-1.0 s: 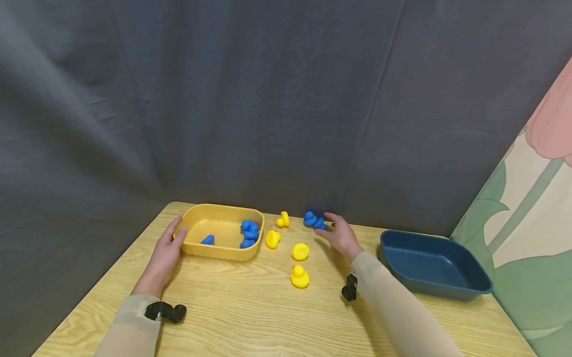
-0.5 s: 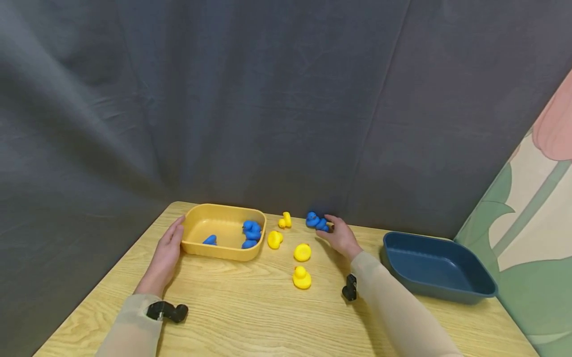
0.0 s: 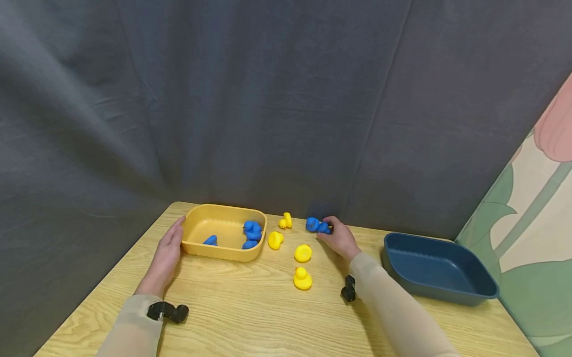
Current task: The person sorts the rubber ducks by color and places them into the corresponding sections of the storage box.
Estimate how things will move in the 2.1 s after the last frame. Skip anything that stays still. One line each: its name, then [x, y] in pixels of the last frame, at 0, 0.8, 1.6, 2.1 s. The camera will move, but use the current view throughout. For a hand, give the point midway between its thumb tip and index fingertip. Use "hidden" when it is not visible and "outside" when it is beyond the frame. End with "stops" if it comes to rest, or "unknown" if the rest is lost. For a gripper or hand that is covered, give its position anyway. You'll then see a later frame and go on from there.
blue rubber duck: [324, 228] [326, 223] [297, 217] [272, 222]
right hand: [328, 228] [331, 223] [302, 218] [278, 223]

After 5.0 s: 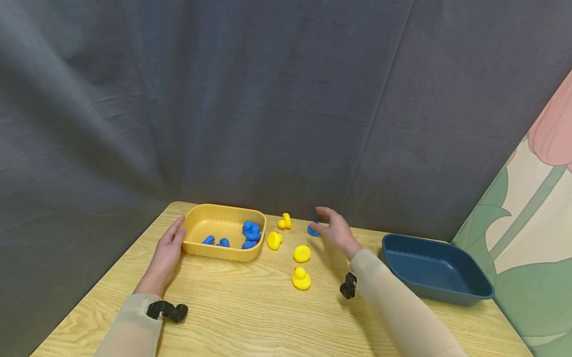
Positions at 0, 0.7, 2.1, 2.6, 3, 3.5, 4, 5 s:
blue rubber duck: [314, 230] [314, 230] [314, 230] [306, 223] [289, 219] [266, 223] [251, 230] [235, 243]
right hand: [320, 216] [320, 225] [319, 232] [311, 224] [293, 221] [271, 223] [254, 231] [252, 232]

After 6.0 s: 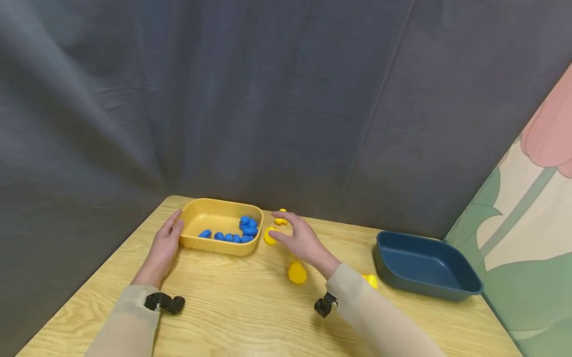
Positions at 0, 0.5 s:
right hand: [277, 224] [299, 227]

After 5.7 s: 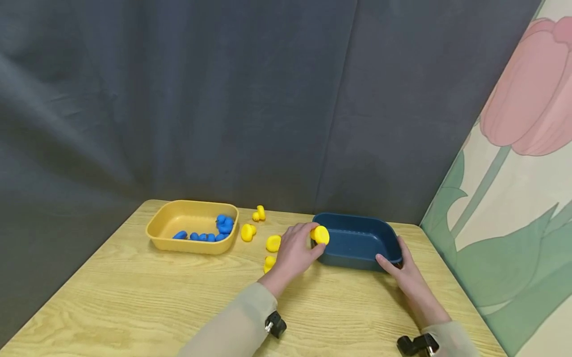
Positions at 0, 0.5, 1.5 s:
yellow rubber duck: [320, 235] [325, 236] [342, 231]

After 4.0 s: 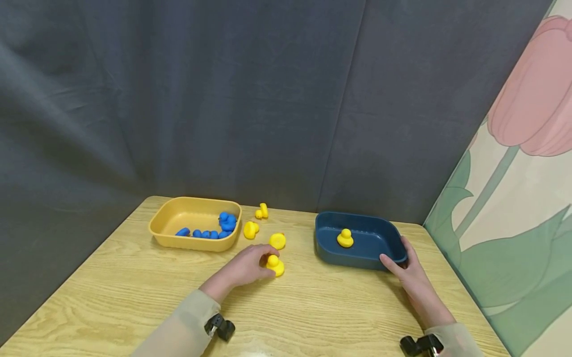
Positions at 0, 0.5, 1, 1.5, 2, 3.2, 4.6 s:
yellow rubber duck: [275, 266] [275, 267] [280, 257] [299, 238] [318, 235] [332, 241] [332, 241]
left hand: [284, 266] [283, 266] [285, 255] [303, 237] [322, 233] [335, 235] [289, 226]

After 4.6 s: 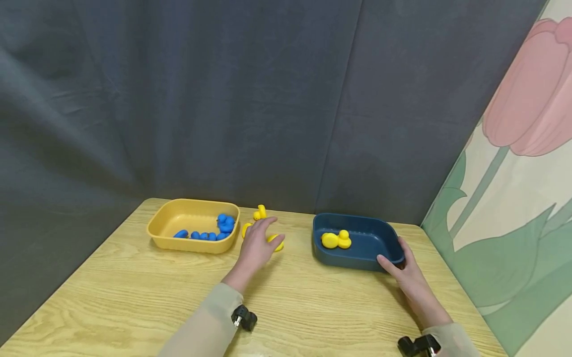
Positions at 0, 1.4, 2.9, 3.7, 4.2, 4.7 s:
yellow rubber duck: [276, 243] [276, 244] [281, 240] [303, 229] [322, 231] [329, 237]
left hand: [287, 227] [284, 243] [289, 238] [311, 227] [330, 231] [338, 236]

